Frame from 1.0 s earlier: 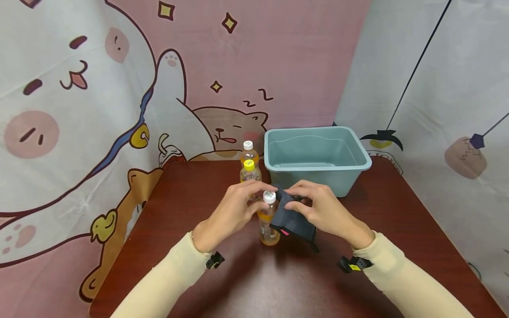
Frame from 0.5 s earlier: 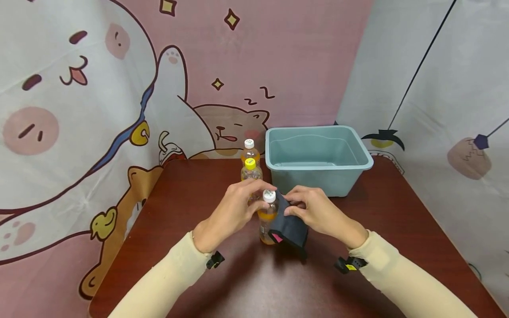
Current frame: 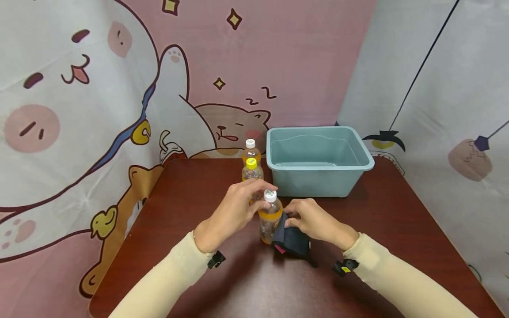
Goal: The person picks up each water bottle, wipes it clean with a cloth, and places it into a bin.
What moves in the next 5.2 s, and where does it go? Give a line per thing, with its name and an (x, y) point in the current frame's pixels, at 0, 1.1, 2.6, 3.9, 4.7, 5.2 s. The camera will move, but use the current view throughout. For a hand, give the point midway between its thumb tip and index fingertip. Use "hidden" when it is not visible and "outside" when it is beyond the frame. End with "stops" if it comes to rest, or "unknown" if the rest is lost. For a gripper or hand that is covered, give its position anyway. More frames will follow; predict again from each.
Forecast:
dark gray and pink cloth: (292, 238) (290, 230) (285, 235) (288, 231) (287, 226) (291, 232)
right hand: (288, 222) (287, 210) (288, 215) (286, 212) (283, 206) (287, 214)

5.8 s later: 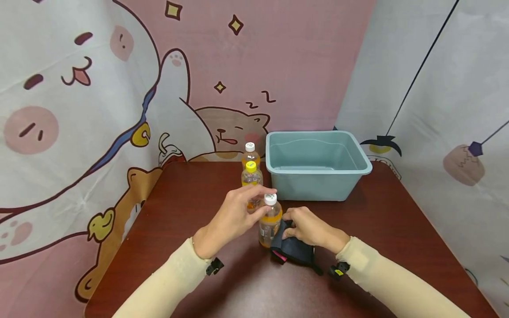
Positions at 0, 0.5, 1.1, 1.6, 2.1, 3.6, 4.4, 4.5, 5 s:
dark gray and pink cloth: (293, 247) (291, 240) (290, 224) (296, 221) (304, 216) (291, 239) (292, 243) (290, 241) (288, 230)
right hand: (285, 233) (287, 222) (288, 206) (297, 204) (306, 200) (289, 222) (288, 226) (288, 223) (289, 211)

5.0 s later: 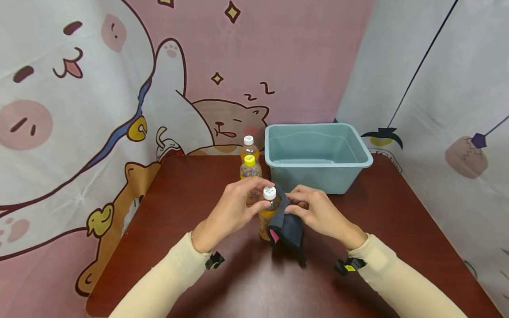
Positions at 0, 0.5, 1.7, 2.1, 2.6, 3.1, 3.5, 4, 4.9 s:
dark gray and pink cloth: (287, 225) (286, 222) (294, 243) (293, 241) (290, 230) (288, 219) (288, 218) (290, 228) (293, 238)
right hand: (288, 206) (284, 201) (285, 228) (286, 224) (287, 209) (284, 198) (286, 199) (287, 209) (286, 222)

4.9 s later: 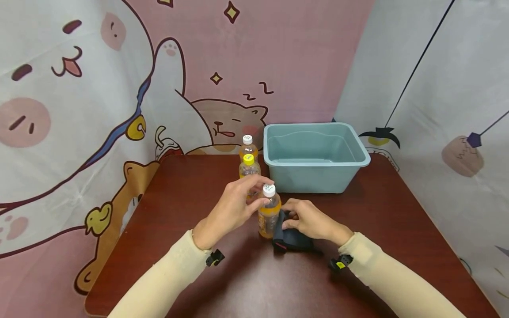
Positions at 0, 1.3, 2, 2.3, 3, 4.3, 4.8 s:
dark gray and pink cloth: (292, 237) (288, 218) (299, 210) (289, 213) (287, 221) (286, 229) (287, 219)
right hand: (284, 220) (285, 198) (298, 190) (288, 194) (287, 204) (285, 209) (283, 197)

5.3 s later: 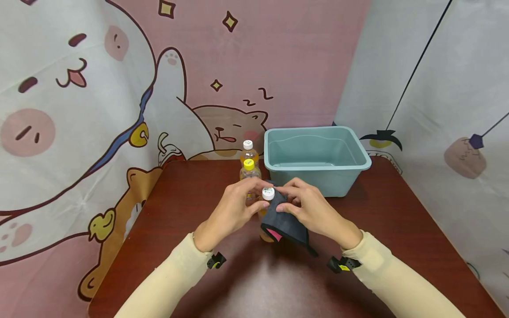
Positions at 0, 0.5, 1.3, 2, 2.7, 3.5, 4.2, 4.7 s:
dark gray and pink cloth: (285, 223) (287, 226) (291, 242) (287, 233) (283, 221) (291, 223) (295, 240) (294, 239)
right hand: (281, 200) (285, 206) (286, 225) (286, 213) (280, 200) (288, 208) (287, 225) (285, 222)

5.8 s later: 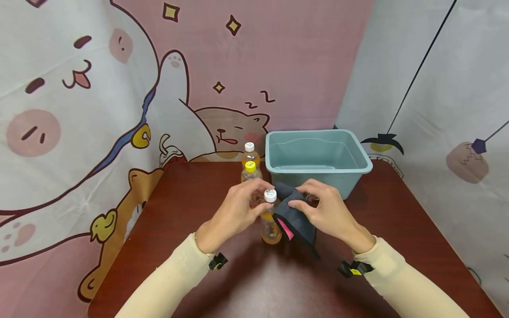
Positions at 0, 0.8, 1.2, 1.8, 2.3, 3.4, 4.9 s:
white-capped clear bottle with orange label: (270, 218) (274, 180) (280, 149) (282, 131) (282, 134) (283, 154) (279, 149)
dark gray and pink cloth: (295, 218) (327, 213) (328, 213) (327, 216) (327, 216) (331, 218) (327, 219)
left hand: (278, 200) (273, 158) (277, 120) (286, 103) (290, 110) (290, 133) (263, 143)
right hand: (296, 202) (332, 199) (334, 200) (331, 203) stops

